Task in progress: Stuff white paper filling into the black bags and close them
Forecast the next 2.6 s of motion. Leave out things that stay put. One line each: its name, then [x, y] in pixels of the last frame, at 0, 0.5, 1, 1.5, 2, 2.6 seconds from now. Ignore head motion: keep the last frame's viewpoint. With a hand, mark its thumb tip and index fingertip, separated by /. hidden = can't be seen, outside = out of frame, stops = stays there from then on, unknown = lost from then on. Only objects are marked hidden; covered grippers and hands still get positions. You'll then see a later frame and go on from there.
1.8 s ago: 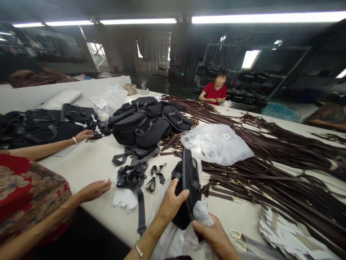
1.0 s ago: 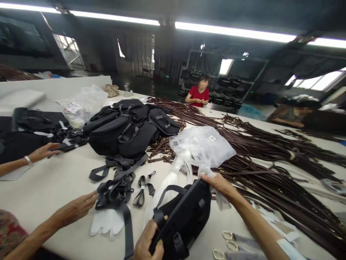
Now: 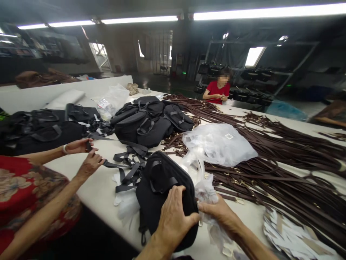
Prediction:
black zip bag with silver lining: [165, 196] [164, 203] [174, 211] [205, 244] [201, 237] [207, 232]
crumpled white paper filling: [207, 194] [202, 220] [211, 187] [200, 204] [254, 209] [255, 215]
left hand: [191, 213]/[186, 192] [175, 213]/[185, 194] [170, 206]/[172, 204] [189, 215]/[191, 217] [174, 205]/[177, 210] [195, 218]/[201, 217]
right hand: [198, 204]/[194, 193] [202, 211]/[196, 213] [198, 191]/[201, 187] [198, 213]/[195, 210] [247, 220]/[248, 216] [247, 229]/[243, 213]

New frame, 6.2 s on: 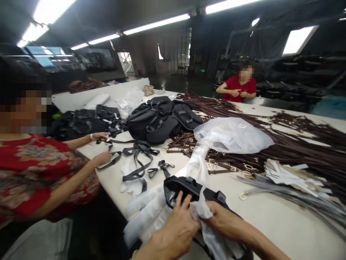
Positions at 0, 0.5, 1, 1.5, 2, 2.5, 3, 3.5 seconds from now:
black zip bag with silver lining: [203, 208] [194, 195] [197, 203] [198, 211] [197, 212] [200, 215] [205, 219] [194, 214]
bundled black strap with white tie: [161, 169] [161, 169] [161, 169] [158, 157] hidden hidden hidden hidden
left hand: [195, 227]/[199, 225] [192, 229]/[190, 226] [172, 180]/[172, 177] [154, 159]/[156, 156] [189, 208]/[201, 198] [166, 187]/[171, 177] [168, 181]/[173, 175] [161, 174]/[163, 168]

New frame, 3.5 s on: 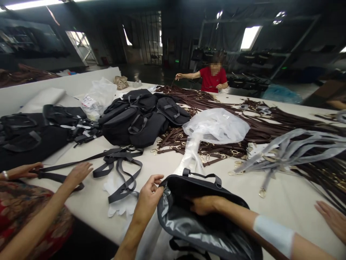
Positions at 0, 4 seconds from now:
black zip bag with silver lining: [208, 220] [93, 122]
left hand: [163, 186]/[162, 177] [118, 201]/[119, 192]
right hand: [193, 210]/[183, 201] [109, 125]/[118, 123]

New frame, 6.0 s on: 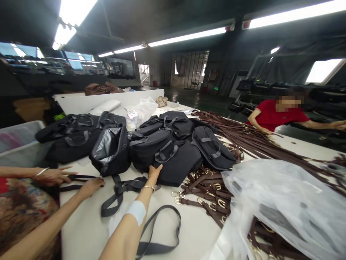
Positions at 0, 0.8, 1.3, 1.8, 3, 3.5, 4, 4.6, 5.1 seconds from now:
black adjustable shoulder strap: [159, 235] [159, 235] [154, 238] [160, 251] hidden hidden hidden outside outside

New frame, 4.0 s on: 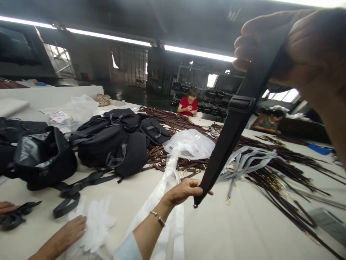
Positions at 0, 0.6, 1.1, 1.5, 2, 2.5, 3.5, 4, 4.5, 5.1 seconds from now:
black adjustable shoulder strap: [235, 123] [217, 161] [201, 208] [191, 202] [182, 189] [192, 191] [136, 216] [131, 230] [128, 233] outside
left hand: [205, 193]/[206, 194] [169, 202]/[163, 205] [167, 205]/[162, 205] [218, 201]/[208, 198] [175, 206]/[169, 209] unknown
right hand: [279, 32]/[245, 44] [269, 125]/[250, 114] unknown

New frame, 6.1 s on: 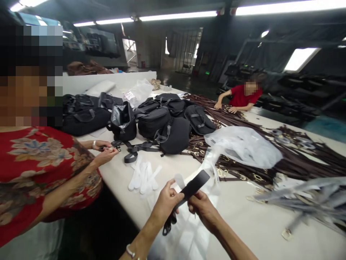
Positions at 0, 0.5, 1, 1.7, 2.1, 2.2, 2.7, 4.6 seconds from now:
black adjustable shoulder strap: [185, 194] [212, 207] [195, 211] [198, 217] [198, 210] [199, 210] [206, 217] [178, 185]
small white tie strip: [180, 182] [206, 200] [194, 202] [200, 215] [199, 204] [200, 206] [206, 217] [180, 185]
left hand: [184, 192]/[176, 180] [215, 207]/[212, 206] [207, 204]/[202, 206] [203, 201]/[203, 203] [206, 203]/[205, 205] [206, 203]/[205, 205] [206, 209]/[208, 210] [172, 133]/[166, 130]
right hand: [186, 195]/[187, 198] [221, 215]/[214, 203] [216, 228]/[224, 242] [210, 209]/[213, 216] [212, 204]/[210, 209] [213, 201]/[211, 204] [209, 197]/[211, 202] unknown

